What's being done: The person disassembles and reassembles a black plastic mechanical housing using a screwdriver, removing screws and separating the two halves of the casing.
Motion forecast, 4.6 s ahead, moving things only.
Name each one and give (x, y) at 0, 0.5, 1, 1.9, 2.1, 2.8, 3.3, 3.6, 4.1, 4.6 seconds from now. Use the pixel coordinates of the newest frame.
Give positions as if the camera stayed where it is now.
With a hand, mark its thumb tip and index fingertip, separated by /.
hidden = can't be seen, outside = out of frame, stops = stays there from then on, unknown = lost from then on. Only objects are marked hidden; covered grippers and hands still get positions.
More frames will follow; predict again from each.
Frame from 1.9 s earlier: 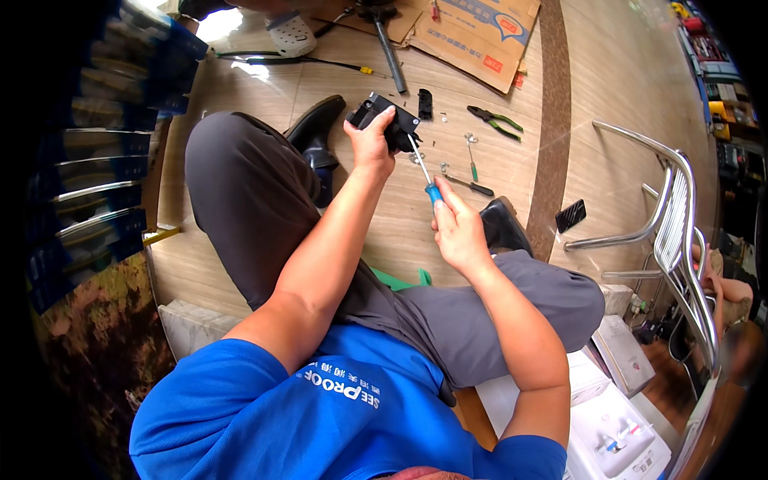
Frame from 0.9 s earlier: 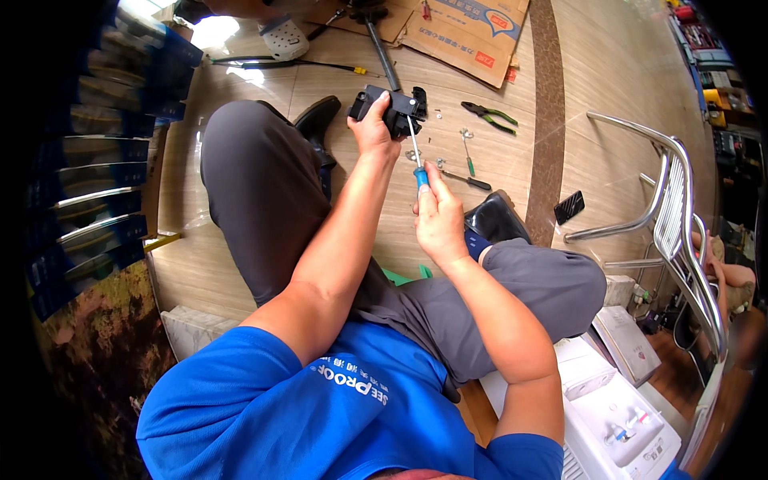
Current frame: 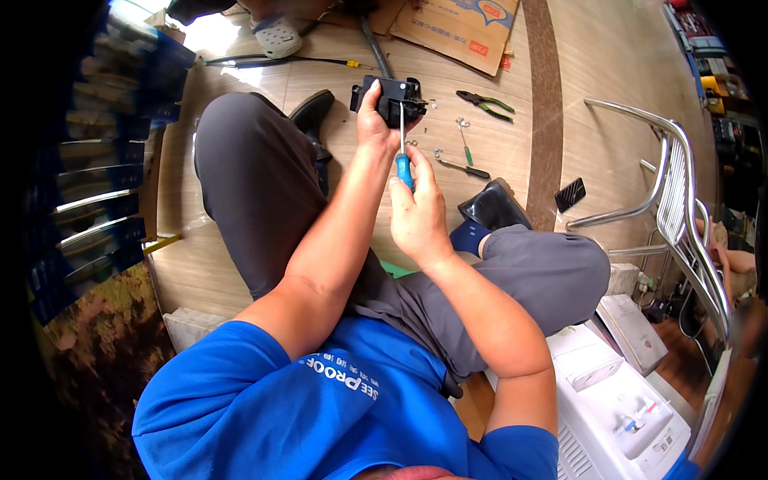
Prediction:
black plastic mechanical housing: (390, 100) (392, 96) (395, 89) (365, 84) (357, 81) (368, 77) (367, 86) stops
blue-handled screwdriver: (402, 152) (403, 152) (405, 170) (380, 212) (386, 219) (446, 162) (443, 169) (436, 163) (433, 158) (424, 148)
left hand: (374, 82)/(396, 83) (377, 79)/(399, 80) (383, 77)/(394, 73) (322, 89)/(362, 31) (307, 80)/(357, 34) (325, 64)/(373, 49) (320, 77)/(374, 43) (319, 76)/(368, 43) (324, 78)/(374, 49) (321, 82)/(364, 60)
right hand: (396, 179)/(409, 149) (396, 181)/(407, 149) (394, 208)/(412, 170) (382, 246)/(390, 221) (391, 250)/(398, 222) (450, 207)/(466, 162) (446, 212)/(461, 168) (435, 205)/(450, 161) (432, 199)/(444, 151) (424, 187)/(436, 143)

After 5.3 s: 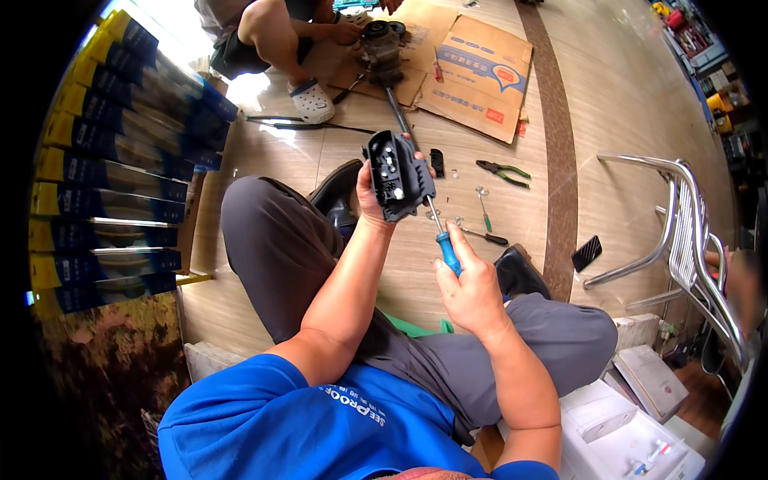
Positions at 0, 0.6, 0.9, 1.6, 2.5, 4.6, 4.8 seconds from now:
black plastic mechanical housing: (397, 175) (414, 180) (420, 183) (464, 197) (468, 213) stops
blue-handled screwdriver: (440, 232) (451, 230) (459, 237) (537, 269) (450, 257) (445, 254) (445, 252)
left hand: (359, 164)/(407, 135) (381, 167)/(415, 137) (384, 169)/(426, 138) (436, 181)/(464, 162) (445, 203)/(478, 188) stops
right hand: (440, 266)/(452, 224) (447, 256)/(459, 218) (454, 265)/(464, 230) (536, 289)/(538, 273) (436, 270)/(478, 221) (427, 268)/(475, 222) (429, 268)/(473, 221)

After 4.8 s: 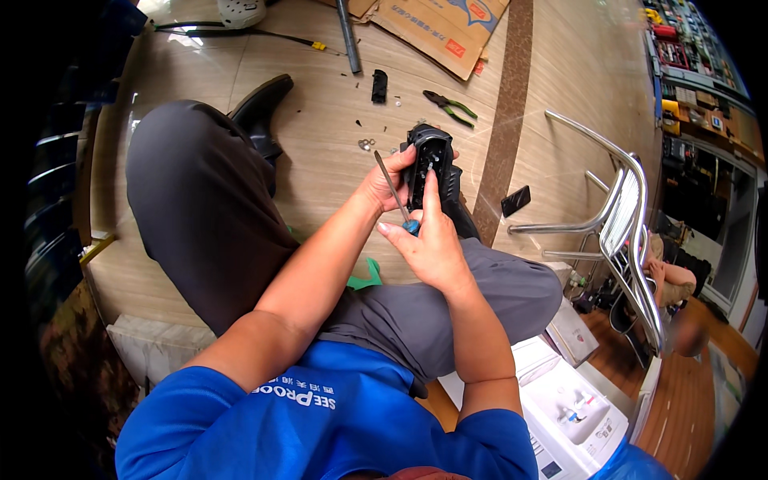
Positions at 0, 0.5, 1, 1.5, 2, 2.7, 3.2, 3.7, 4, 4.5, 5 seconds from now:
black plastic mechanical housing: (430, 167) (429, 166) (433, 177) (433, 185) (429, 186) (427, 178) (426, 181) (426, 183) (428, 185) stops
blue-handled screwdriver: (402, 209) (403, 207) (471, 179) (452, 166) (472, 173) (481, 180) stops
left hand: (411, 144)/(444, 136) (409, 141)/(445, 139) (422, 148)/(446, 147) (435, 158)/(451, 160) (420, 145)/(448, 159) (412, 139)/(446, 155) (413, 138)/(451, 160) (415, 141)/(450, 162) (416, 144)/(450, 165) (420, 150)/(449, 165) (424, 153)/(451, 166)
right hand: (384, 228)/(436, 174) (385, 228)/(436, 173) (455, 177)/(460, 166) (452, 180)/(458, 174) (452, 174)/(461, 166) (462, 183)/(471, 175) stops

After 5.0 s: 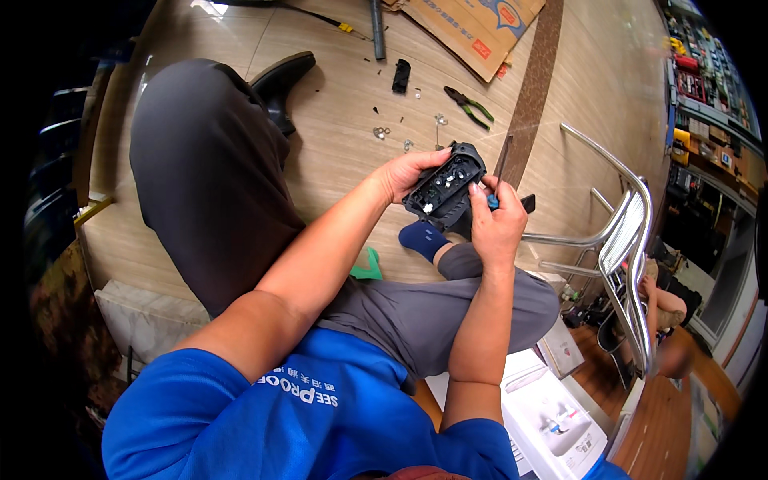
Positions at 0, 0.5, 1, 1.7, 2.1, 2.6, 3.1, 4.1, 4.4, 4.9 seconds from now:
black plastic mechanical housing: (445, 186) (447, 187) (449, 187) (450, 185) (449, 183) (449, 179) (448, 179) (437, 157) (416, 138) (403, 129)
blue-handled screwdriver: (497, 187) (499, 187) (500, 190) (506, 191) (506, 193) (506, 193) (504, 193) (489, 193) (463, 206) (447, 216)
left hand: (444, 149)/(467, 166) (446, 150)/(470, 169) (453, 153)/(472, 171) (453, 152)/(471, 168) (453, 149)/(470, 166) (456, 148)/(471, 159) (459, 148)/(469, 157) (422, 113)/(467, 136) (395, 93)/(452, 116) (381, 86)/(443, 107)
right hand: (474, 185)/(484, 179) (475, 186)/(484, 181) (478, 187)/(487, 181) (483, 189)/(492, 183) (483, 189)/(493, 184) (484, 191)/(494, 186) (483, 191)/(492, 185) (473, 201)/(482, 187) (451, 225)/(459, 204) (437, 239)/(451, 202)

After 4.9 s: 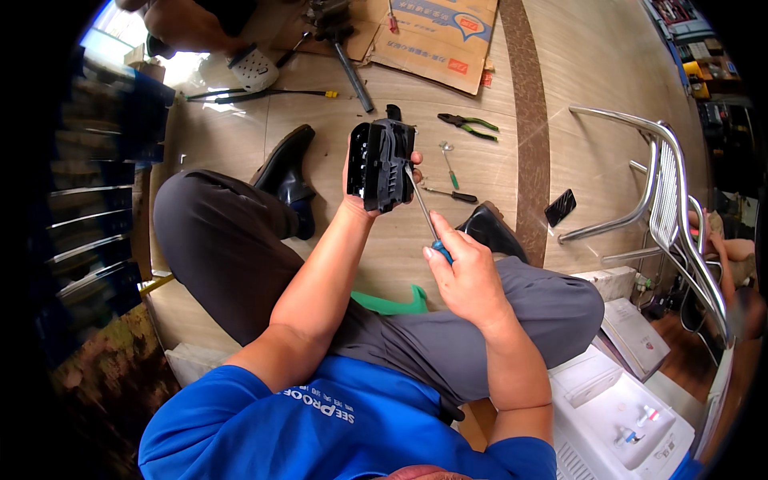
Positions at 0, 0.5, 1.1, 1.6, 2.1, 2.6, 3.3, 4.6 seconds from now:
black plastic mechanical housing: (380, 164) (390, 168) (400, 173) (385, 172) (365, 168) (372, 180) (348, 214) (367, 205)
blue-handled screwdriver: (432, 228) (435, 220) (440, 220) (441, 214) (423, 207) (441, 213) (432, 225) (431, 217)
left hand: (350, 135)/(406, 132) (357, 133)/(414, 135) (372, 138)/(420, 148) (353, 137)/(406, 140) (340, 136)/(382, 134) (336, 143)/(399, 152) (304, 173)/(380, 200) (328, 164)/(393, 186)
right hand: (428, 252)/(433, 214) (430, 241)/(437, 203) (427, 230)/(436, 197) (432, 234)/(443, 213) (426, 234)/(426, 203) (448, 243)/(445, 205) (457, 243)/(446, 224) (445, 237)/(443, 222)

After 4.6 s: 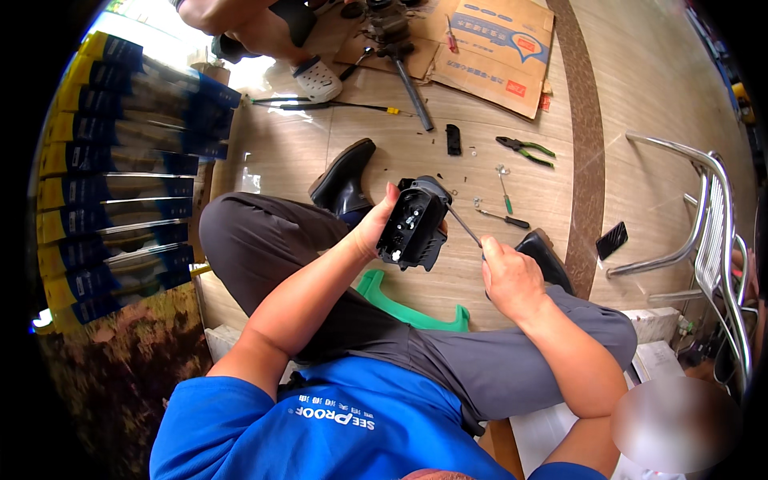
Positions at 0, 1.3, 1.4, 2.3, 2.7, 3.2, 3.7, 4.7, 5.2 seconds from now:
black plastic mechanical housing: (415, 223) (423, 229) (424, 230) (436, 226) stops
blue-handled screwdriver: (475, 240) (479, 242) (480, 243) (491, 245) (489, 243) (490, 245) (492, 244) (490, 244) (491, 251)
left hand: (381, 181)/(442, 207) (400, 184)/(450, 210) (401, 186)/(450, 212) (424, 181)/(455, 209) (421, 184)/(456, 207) (423, 185)/(459, 207) (419, 180)/(460, 206) stops

